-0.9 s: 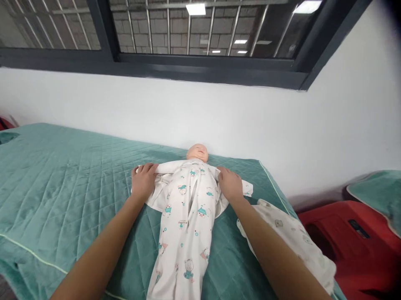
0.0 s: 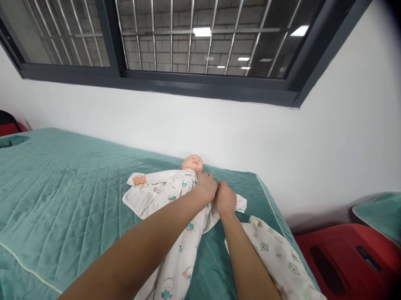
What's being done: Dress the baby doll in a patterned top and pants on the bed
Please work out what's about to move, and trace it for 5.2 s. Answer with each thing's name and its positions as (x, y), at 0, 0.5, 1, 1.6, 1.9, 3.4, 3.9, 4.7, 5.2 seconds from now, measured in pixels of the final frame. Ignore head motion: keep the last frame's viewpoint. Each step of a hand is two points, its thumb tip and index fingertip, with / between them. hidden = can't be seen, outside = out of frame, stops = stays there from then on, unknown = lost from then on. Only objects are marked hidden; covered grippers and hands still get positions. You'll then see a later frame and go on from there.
baby doll: (183, 183) (179, 181) (175, 179) (166, 175) (169, 177) (180, 178) (175, 174) (175, 186) (175, 186)
white baby top: (211, 212) (209, 212) (209, 206) (204, 204) (206, 204) (205, 199) stops
white pants with teal print: (177, 246) (177, 246) (177, 246) (177, 246) (177, 246) (161, 213) (156, 217) (155, 230) (155, 239)
left hand: (211, 191)/(212, 186) (209, 190)/(211, 186) (205, 184)/(208, 179) (195, 176)/(201, 172) (200, 179)/(203, 175) (179, 171)/(179, 167) (177, 177)/(177, 178) (160, 181)/(158, 191) (154, 196)/(155, 189)
right hand: (217, 186)/(217, 187) (219, 185)/(219, 187) (225, 185)/(224, 187) (230, 185)/(228, 186) (228, 187)/(225, 183) (182, 192)/(196, 174) (178, 194)/(187, 176) (183, 194)/(185, 197) (187, 196)/(190, 196)

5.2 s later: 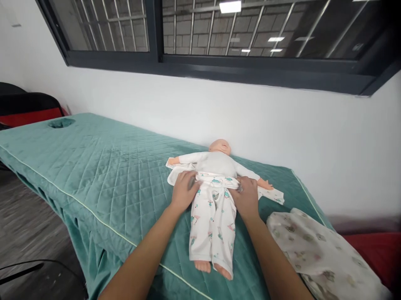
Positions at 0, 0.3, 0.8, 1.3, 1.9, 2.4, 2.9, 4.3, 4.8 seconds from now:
white pants with teal print: (214, 217) (213, 219) (213, 223) (213, 230) (211, 229) (210, 218) (209, 221) outside hidden
left hand: (200, 181)/(199, 174) (208, 184)/(206, 174) (204, 188)/(202, 188) (201, 208)/(201, 209) (199, 205)/(201, 205) (201, 192)/(203, 188) (195, 225)/(196, 224) unknown
right hand: (231, 184)/(233, 184) (231, 190)/(232, 192) (225, 196)/(228, 200) (232, 210)/(231, 206) (221, 228)/(225, 223) (217, 229)/(225, 209) (218, 224)/(227, 213) unknown

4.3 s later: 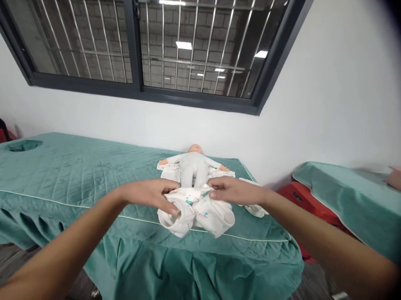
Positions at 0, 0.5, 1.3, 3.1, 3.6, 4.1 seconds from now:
baby doll: (194, 164) hidden hidden (141, 152) stops
white baby top: (214, 173) (214, 173) (214, 173) (214, 173) (195, 175) (179, 171)
white pants with teal print: (195, 210) (184, 194) (201, 232) (162, 180) (165, 186) (195, 193)
left hand: (177, 212)/(180, 204) (176, 147)/(159, 142) (176, 154)/(152, 164) (132, 150)/(134, 160) (162, 181)/(156, 179) (178, 186)/(184, 169)
right hand: (208, 193)/(215, 198) (227, 155)/(250, 164) (254, 174)/(267, 178) unknown

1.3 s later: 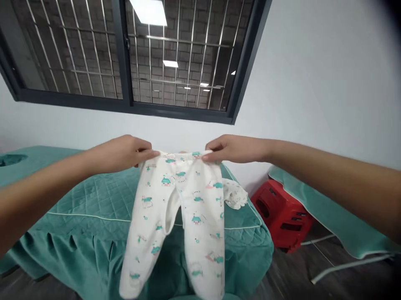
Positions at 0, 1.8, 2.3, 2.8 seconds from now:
white baby top: (198, 175) (198, 175) (180, 177) (165, 172)
white pants with teal print: (179, 208) (151, 184) (155, 189) (180, 190)
left hand: (159, 154)/(142, 162) (123, 159)/(125, 168) (152, 185)/(146, 184) (165, 186)/(171, 172)

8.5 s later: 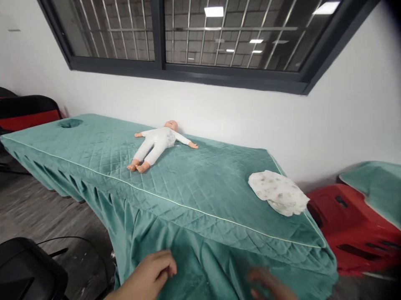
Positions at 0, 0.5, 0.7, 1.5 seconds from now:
cream patterned baby top: (273, 189) (268, 185) (262, 182) (192, 178)
cream patterned baby pants: (290, 201) (279, 192) (269, 187) (204, 167)
left hand: (162, 271)/(173, 277) (195, 227)/(203, 229) (199, 219)/(205, 219) (200, 191)/(199, 181)

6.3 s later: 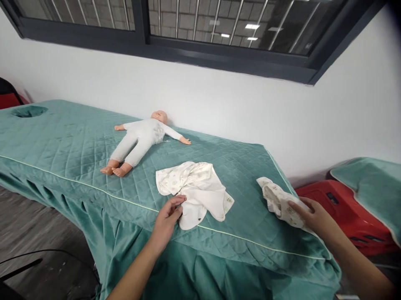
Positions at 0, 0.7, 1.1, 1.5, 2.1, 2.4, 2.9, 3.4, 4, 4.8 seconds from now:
cream patterned baby top: (195, 191) (195, 189) (209, 195) (249, 165) (220, 192) (207, 189) (207, 192) (208, 192) (211, 173) (209, 167)
cream patterned baby pants: (281, 203) (295, 213) stops
left hand: (183, 206)/(185, 200) (190, 195)/(196, 187) (213, 163)/(220, 150) (200, 116)/(213, 110) (175, 146)/(173, 143) (193, 162)/(196, 159) (200, 172)/(197, 166) (201, 169)/(196, 161) (204, 155)/(201, 144) (201, 152)/(198, 142)
right hand: (290, 199)/(293, 200) (210, 181)/(212, 179) (236, 170)/(225, 168) (310, 136)/(289, 134) (267, 166)/(261, 169) (223, 171)/(220, 162) (209, 173)/(215, 166) (214, 172)/(219, 168) (219, 161)/(226, 155) (218, 157)/(223, 151)

